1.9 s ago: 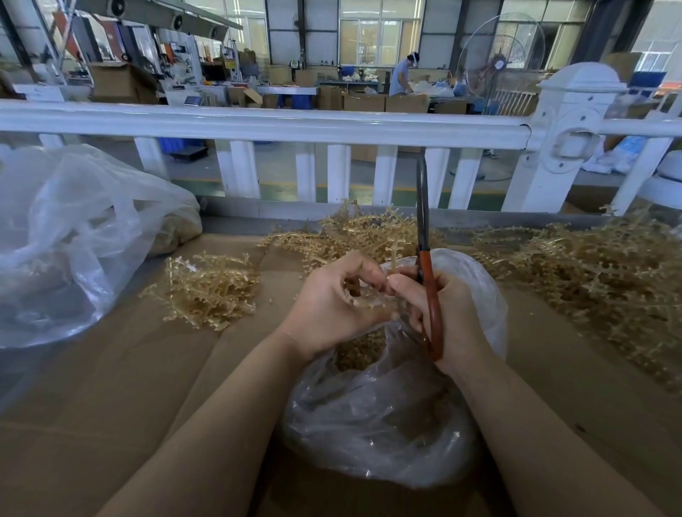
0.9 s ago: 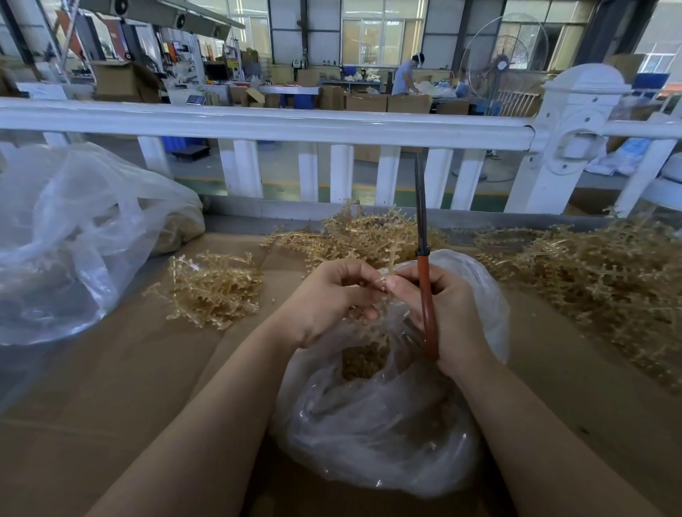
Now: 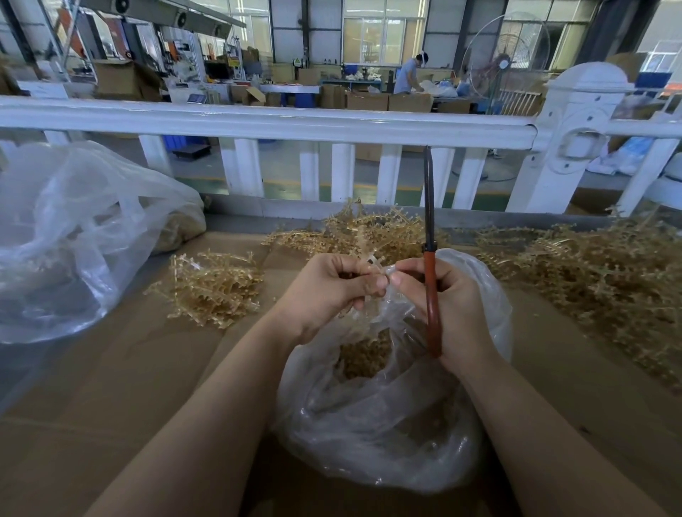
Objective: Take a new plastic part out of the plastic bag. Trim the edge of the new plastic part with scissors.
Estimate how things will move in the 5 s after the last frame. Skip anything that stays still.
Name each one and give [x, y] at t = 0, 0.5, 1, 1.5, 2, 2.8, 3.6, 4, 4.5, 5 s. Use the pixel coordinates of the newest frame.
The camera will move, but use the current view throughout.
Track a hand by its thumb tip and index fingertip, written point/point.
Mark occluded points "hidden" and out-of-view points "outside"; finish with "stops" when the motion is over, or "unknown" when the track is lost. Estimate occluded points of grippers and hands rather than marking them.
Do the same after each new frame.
red-handled scissors: [429, 257] [397, 276] stops
small golden plastic sprig: [375, 277] [347, 258] [337, 251] [338, 251] [341, 254] [345, 256] [341, 251] [341, 253] [346, 255] [350, 259]
left hand: [388, 284]/[386, 287] [359, 253]/[356, 266] [350, 246]/[356, 258] [358, 248]/[353, 262] [354, 251]/[355, 263] [360, 260]/[358, 265] [341, 242]/[351, 246] [348, 244]/[355, 250] [351, 246]/[360, 253] [356, 254]/[360, 259]
right hand: [392, 275]/[398, 268] [368, 291]/[388, 281] [364, 303]/[388, 284] [367, 304]/[384, 281] [366, 300]/[384, 280] [368, 296]/[394, 292] [367, 301]/[397, 302] [368, 298]/[392, 287] [368, 297]/[396, 294] [367, 297]/[392, 284]

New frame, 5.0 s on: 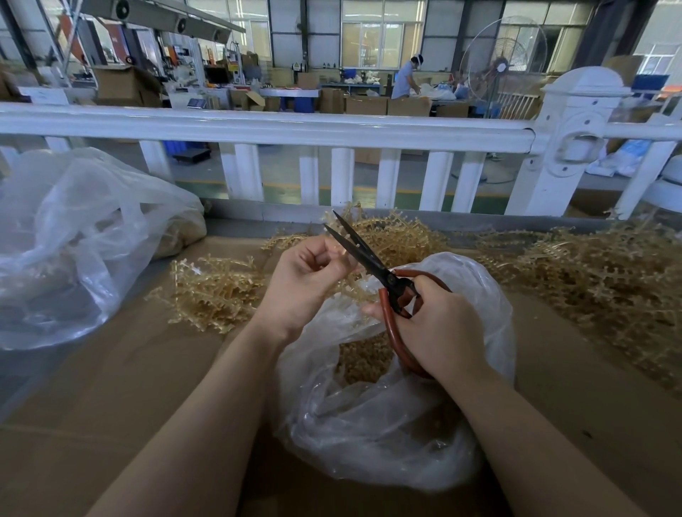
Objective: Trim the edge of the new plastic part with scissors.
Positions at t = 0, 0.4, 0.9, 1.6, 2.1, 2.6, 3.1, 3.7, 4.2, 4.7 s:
small golden plastic sprig: [348, 264] [347, 263] [343, 264] [352, 278] [349, 277] [353, 285] [355, 290] [356, 292] [357, 297] [358, 298]
right hand: [365, 302]/[391, 289] [365, 299]/[394, 295] [369, 300]/[392, 292] [367, 302]/[400, 302] [368, 301]/[397, 297] [370, 299]/[403, 300] [369, 299]/[402, 301] [371, 297]/[405, 302] [367, 298]/[404, 304] [368, 299]/[401, 299]

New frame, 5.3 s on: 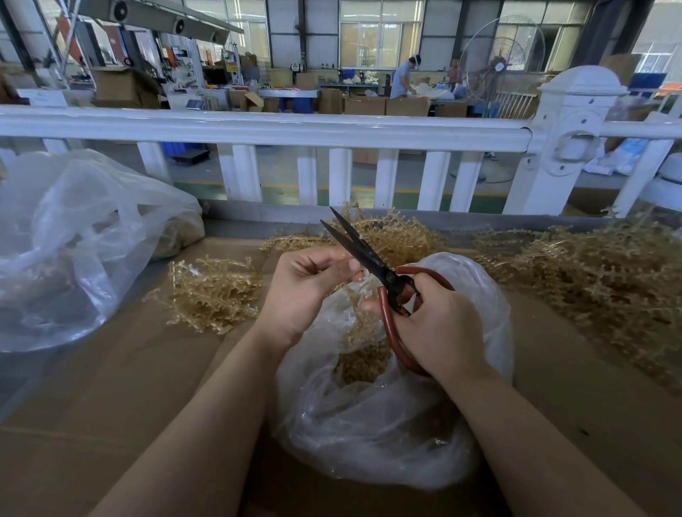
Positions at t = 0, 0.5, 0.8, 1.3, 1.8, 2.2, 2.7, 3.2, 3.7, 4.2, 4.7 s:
red-handled scissors: [391, 281] [389, 283] [395, 278] [425, 262] [442, 258] [440, 258] [438, 256] [439, 256] [438, 255] [411, 266] [419, 263]
small golden plastic sprig: [356, 300] [356, 302] [364, 300] [377, 297] [377, 292] [377, 286] [384, 290] [386, 289] [389, 291] [379, 294] [380, 290]
left hand: [356, 264]/[360, 267] [361, 271]/[364, 279] [372, 275]/[379, 279] [375, 248]/[367, 249] [377, 290]/[369, 286] [379, 299]/[374, 279] [373, 307]/[375, 277] [372, 315]/[376, 287] [380, 307]/[381, 304] [377, 317]/[378, 296] [366, 310]/[377, 304]
right hand: [365, 299]/[398, 301] [365, 298]/[377, 289] [368, 293]/[374, 285] [391, 278]/[390, 288] [402, 265]/[399, 283] [402, 270]/[395, 278] [396, 280]/[397, 272] [398, 279]/[395, 273] [398, 277]/[397, 274] [381, 286]/[382, 290] [383, 284]/[386, 288]

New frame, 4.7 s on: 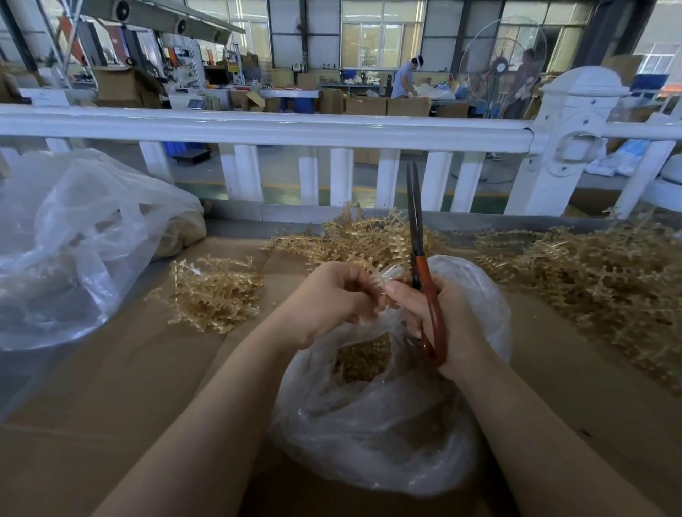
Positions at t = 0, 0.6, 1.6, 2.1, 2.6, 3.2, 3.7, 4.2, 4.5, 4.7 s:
red-handled scissors: [421, 263] [423, 260] [429, 259] [419, 262] [414, 264] [389, 280] stops
small golden plastic sprig: [382, 290] [384, 282] [382, 275] [384, 268] [343, 230] [332, 228] stops
left hand: [367, 310]/[379, 303] [390, 299]/[390, 297] [391, 292]/[388, 286] [389, 280]/[391, 282] [361, 248]/[362, 252] [346, 257]/[351, 262] [349, 253]/[352, 259] [348, 254]/[357, 255] [344, 256]/[354, 258] [346, 262]/[351, 263]
right hand: [386, 283]/[388, 288] [390, 279]/[388, 278] [389, 283]/[396, 277] [386, 283]/[391, 279] [381, 276]/[397, 283] [360, 301]/[391, 291] stops

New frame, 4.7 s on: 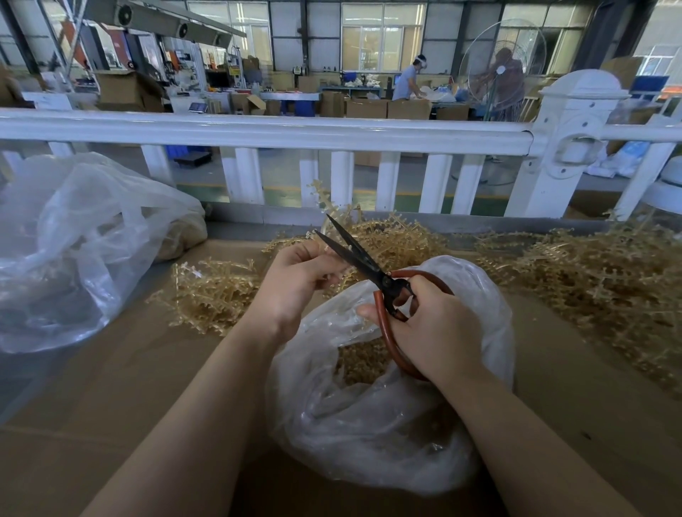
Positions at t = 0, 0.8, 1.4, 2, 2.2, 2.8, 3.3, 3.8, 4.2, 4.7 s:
red-handled scissors: [387, 285] [387, 284] [392, 281] [392, 282] [391, 282] [393, 282] [408, 274] [405, 276] [411, 271] [392, 280]
small golden plastic sprig: [336, 232] [338, 235] [341, 237] [342, 245] [344, 247] [345, 259] [369, 292] [375, 296] [370, 292] [346, 259]
left hand: [346, 265]/[351, 266] [335, 244]/[347, 255] [344, 251]/[349, 262] [346, 260]/[347, 268] [348, 257]/[348, 273] [346, 261]/[343, 275] [373, 296]/[377, 295] [378, 306]/[383, 313] [375, 274]/[377, 283] [349, 246]/[358, 257]
right hand: [362, 304]/[395, 302] [365, 303]/[388, 296] [363, 303]/[404, 302] [367, 299]/[402, 302] [367, 298]/[409, 309] [367, 300]/[393, 298] [384, 284]/[385, 301] [383, 290]/[385, 300] [387, 286]/[389, 299] [367, 297]/[386, 289]

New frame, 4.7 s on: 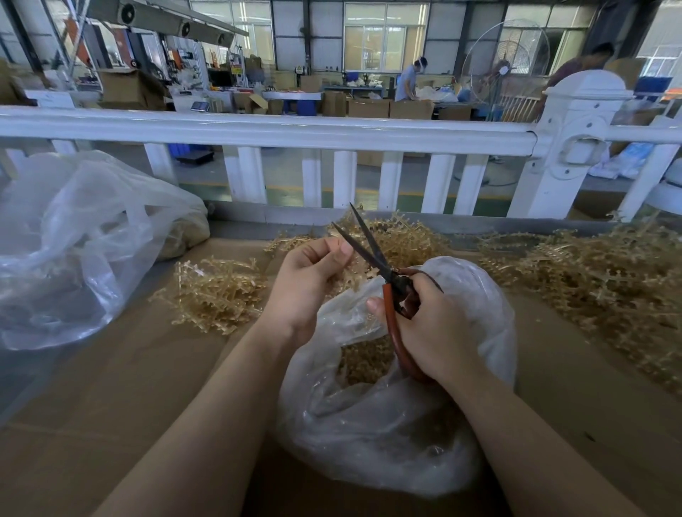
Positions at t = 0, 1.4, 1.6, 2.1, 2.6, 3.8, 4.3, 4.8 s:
red-handled scissors: [394, 280] [391, 285] [391, 285] [392, 284] [391, 284] [393, 284] [405, 276] [411, 270]
small golden plastic sprig: [348, 259] [347, 263] [347, 263] [348, 264] [348, 267] [354, 276] [356, 278] [367, 292]
left hand: [352, 246]/[360, 257] [348, 255]/[356, 261] [348, 253]/[358, 254] [349, 250]/[359, 256] [351, 253]/[361, 259] [359, 261]/[352, 268] [355, 259]/[359, 264] [371, 273]/[371, 265]
right hand: [369, 297]/[388, 289] [367, 304]/[397, 302] [368, 303]/[398, 303] [367, 303]/[400, 304] [368, 300]/[400, 303] [367, 299]/[405, 305] [381, 284]/[391, 297] [379, 281]/[383, 290]

